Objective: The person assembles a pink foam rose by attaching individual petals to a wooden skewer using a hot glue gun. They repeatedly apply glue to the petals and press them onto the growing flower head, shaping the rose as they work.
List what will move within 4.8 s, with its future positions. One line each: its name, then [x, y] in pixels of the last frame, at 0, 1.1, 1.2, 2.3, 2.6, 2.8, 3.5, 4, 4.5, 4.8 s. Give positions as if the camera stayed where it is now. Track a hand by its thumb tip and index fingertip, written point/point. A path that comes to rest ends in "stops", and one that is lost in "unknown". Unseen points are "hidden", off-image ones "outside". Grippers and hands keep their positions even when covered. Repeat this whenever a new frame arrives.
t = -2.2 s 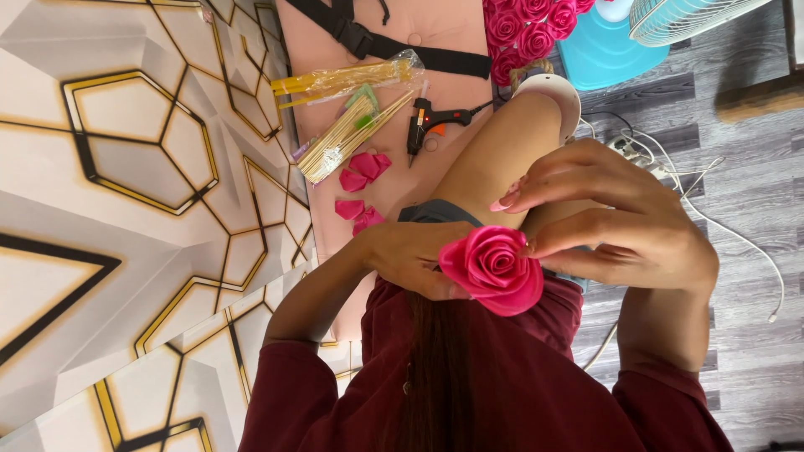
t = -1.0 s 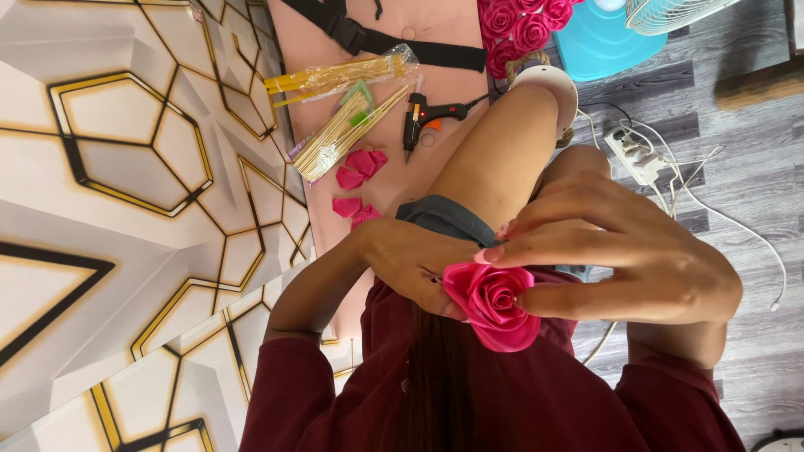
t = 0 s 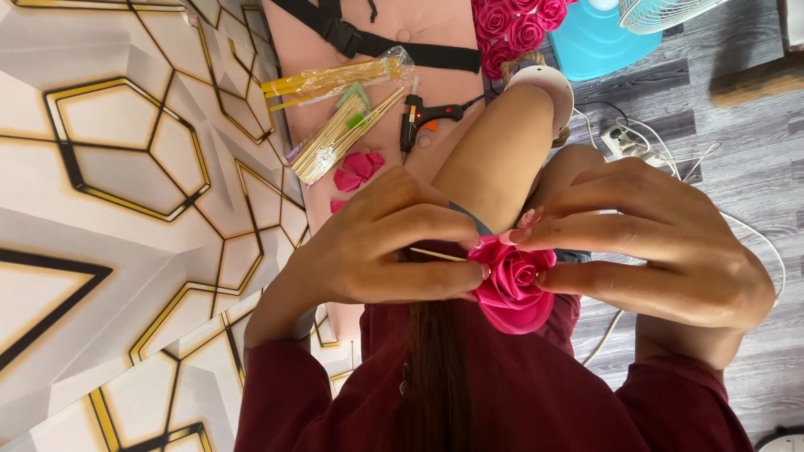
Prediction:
pink rose on a wooden skewer: [513, 282] [514, 283] [515, 284] [521, 269] [528, 265] [527, 260] [519, 260] [505, 251] [497, 235] [499, 237]
left hand: [481, 267]/[478, 268] [487, 271]/[469, 272] [486, 274]/[466, 273] [492, 268]/[485, 265] [495, 262]/[493, 255] [489, 261]/[488, 259] [501, 274]/[488, 259] [491, 271]/[473, 251] [467, 239]/[468, 231] [479, 230]/[458, 236]
right hand: [540, 273]/[526, 240] [551, 287]/[543, 272] [553, 288]/[544, 271] [539, 273]/[562, 258] [542, 269]/[570, 254] [542, 265]/[568, 249] [527, 262]/[560, 248] [519, 256]/[544, 240] [518, 252]/[532, 230] [525, 253]/[533, 233]

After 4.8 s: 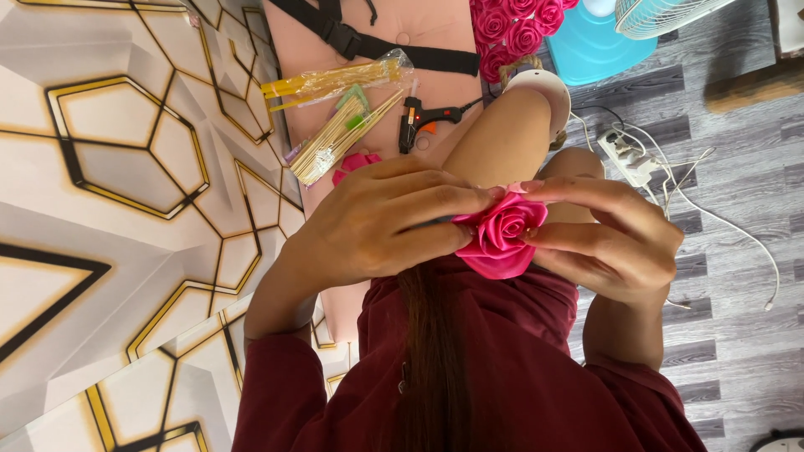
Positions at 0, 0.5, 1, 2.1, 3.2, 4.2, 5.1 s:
pink rose on a wooden skewer: [501, 234] [509, 233] [503, 239] [504, 240] [529, 184] [507, 242] [524, 234]
left hand: [481, 226]/[461, 231] [486, 229]/[470, 232] [478, 236]/[466, 225] [471, 244]/[483, 218] [501, 203]/[496, 189] [477, 222]/[489, 209] [487, 230]/[492, 213]
right hand: [526, 249]/[534, 230] [526, 246]/[540, 222] [528, 250]/[530, 234] [526, 237]/[533, 234] [526, 247]/[575, 208] [547, 242]/[573, 228] [535, 229]/[565, 213]

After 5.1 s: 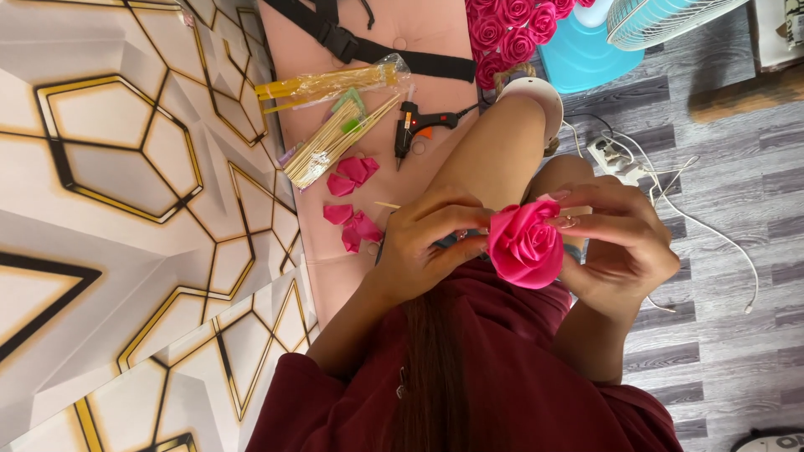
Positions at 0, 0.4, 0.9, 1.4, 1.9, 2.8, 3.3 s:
pink rose on a wooden skewer: [526, 244] [529, 246] [525, 228] [487, 177] [459, 154] [361, 119] [373, 114]
black and orange hot glue gun: [413, 123] [413, 123] [413, 123] [413, 123] [413, 123] [402, 124] [448, 92]
left hand: [490, 239]/[495, 222] [494, 238]/[497, 227] [496, 225]/[493, 204] [461, 180]/[461, 171] [432, 178]/[438, 162] [372, 160]/[378, 146] [384, 161]/[392, 146]
right hand: [537, 238]/[567, 223] [537, 248]/[571, 229] [554, 230]/[589, 207] [508, 182]/[521, 162] [470, 191]/[477, 186] [433, 134]/[434, 112] [488, 105]/[511, 85]

